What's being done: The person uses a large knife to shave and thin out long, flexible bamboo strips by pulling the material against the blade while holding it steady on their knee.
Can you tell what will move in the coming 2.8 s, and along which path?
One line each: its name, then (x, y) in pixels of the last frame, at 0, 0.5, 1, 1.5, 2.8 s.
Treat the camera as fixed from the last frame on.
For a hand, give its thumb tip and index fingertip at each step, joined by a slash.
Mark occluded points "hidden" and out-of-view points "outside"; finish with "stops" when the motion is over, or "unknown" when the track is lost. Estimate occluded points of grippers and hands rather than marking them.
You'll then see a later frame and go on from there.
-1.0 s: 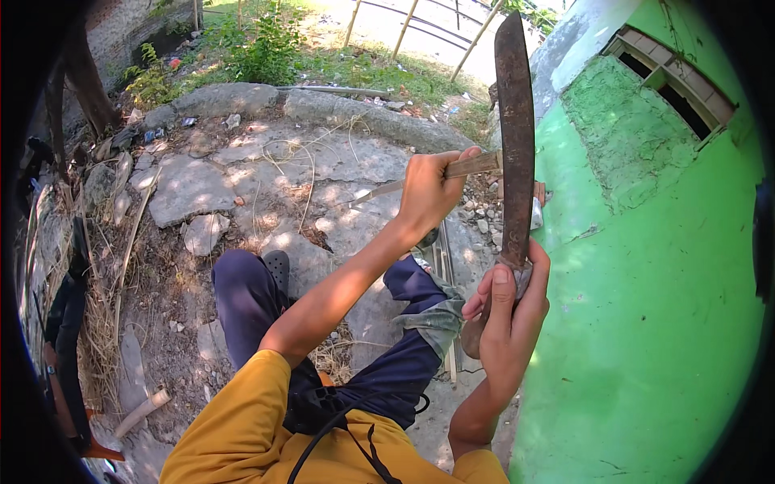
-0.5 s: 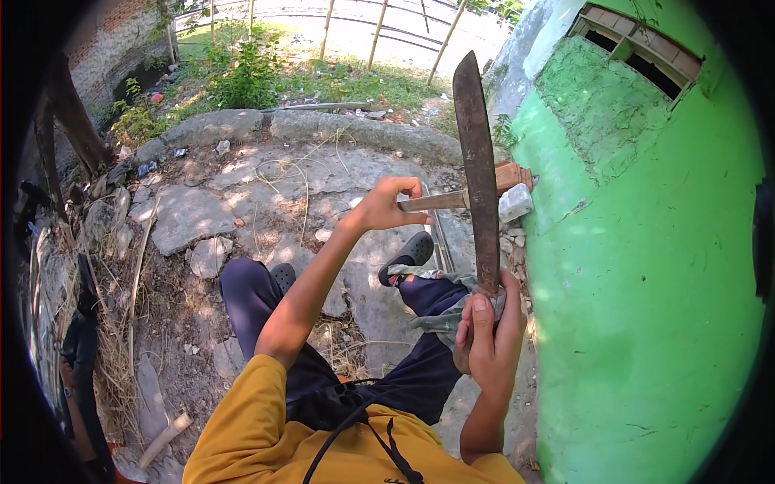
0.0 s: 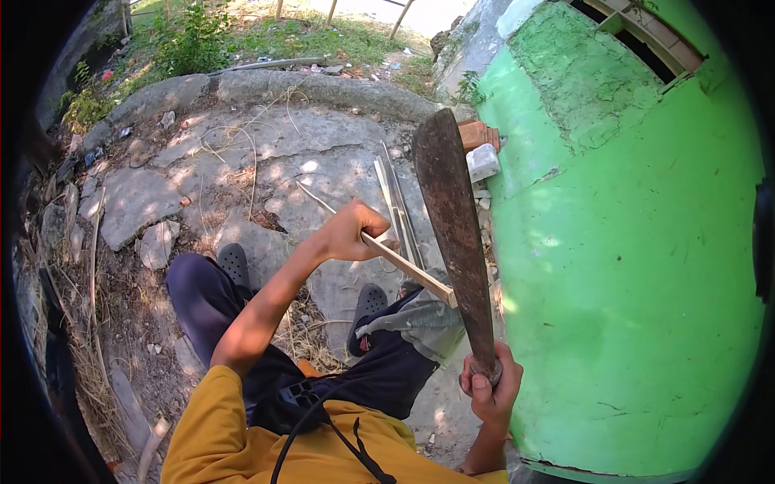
large rusty machete: (458, 236) (481, 232) (493, 228) (485, 223) (494, 217)
left hand: (392, 240)/(358, 231) (393, 228)/(369, 233) (389, 228)/(370, 230) stops
right hand: (471, 370)/(475, 339) (470, 378)/(473, 352) (487, 384)/(480, 356) (478, 375)/(483, 350) (479, 377)/(480, 346)

